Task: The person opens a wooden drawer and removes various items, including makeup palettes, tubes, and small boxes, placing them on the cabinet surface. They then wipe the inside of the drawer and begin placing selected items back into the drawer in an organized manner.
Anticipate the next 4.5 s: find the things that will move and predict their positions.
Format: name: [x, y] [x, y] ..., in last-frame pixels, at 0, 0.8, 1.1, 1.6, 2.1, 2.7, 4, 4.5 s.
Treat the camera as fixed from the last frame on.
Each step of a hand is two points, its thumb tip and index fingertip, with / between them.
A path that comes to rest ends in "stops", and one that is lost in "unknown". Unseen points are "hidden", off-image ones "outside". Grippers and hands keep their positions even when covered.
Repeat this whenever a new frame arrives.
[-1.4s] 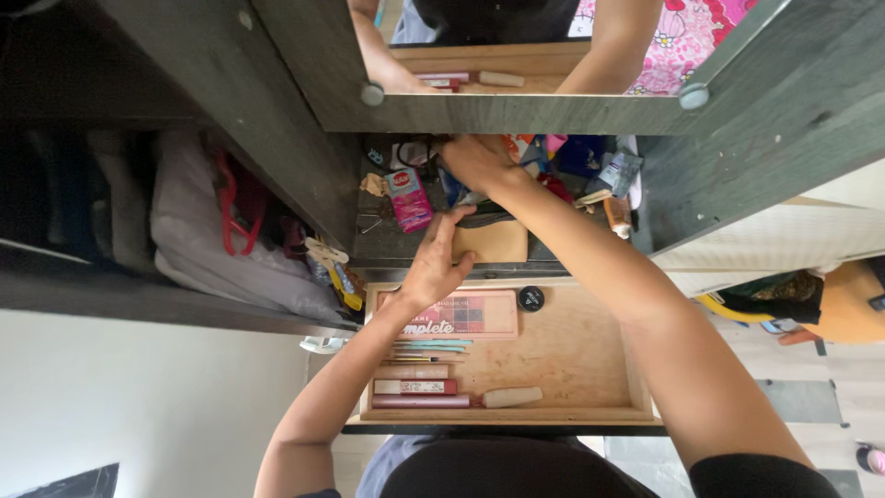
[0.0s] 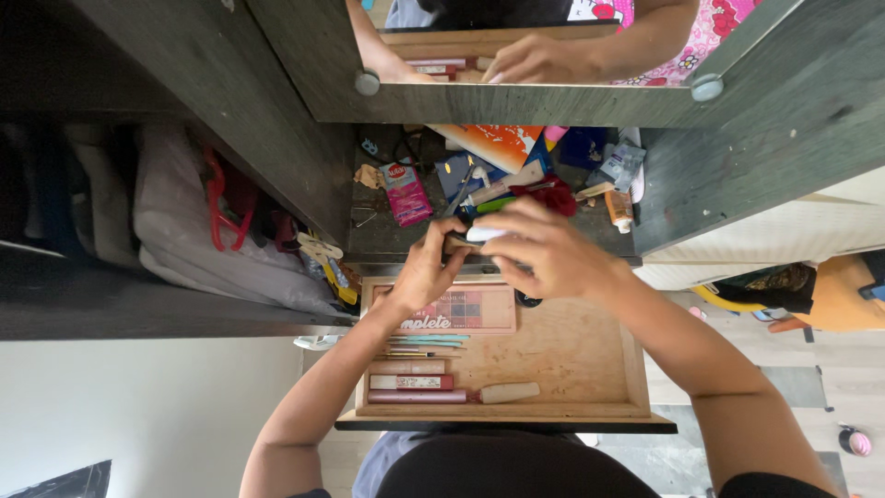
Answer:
small brown cardboard box: [463, 243] [475, 241] [440, 157] [417, 142] stops
pale pink cosmetic tube with pointed cap: [506, 183] [506, 183] [497, 196] [545, 191] [515, 353] [505, 358] stops
small dark blue box: [584, 147] [584, 147] [584, 147] [584, 147] [584, 147] [584, 147] [498, 314] [494, 318]
left hand: [465, 253]/[460, 226] [478, 250]/[474, 218] [417, 180]/[420, 168] [447, 251]/[465, 225] [465, 332]/[480, 319] [473, 298]/[482, 294] [466, 345]/[465, 332] [462, 325]/[464, 312]
right hand: [505, 256]/[487, 248] [482, 253]/[477, 242] [511, 199]/[501, 186] [544, 211]/[553, 174] [523, 366]/[512, 347] [579, 169]/[578, 167] [514, 360]/[500, 323] [535, 337]/[510, 327]

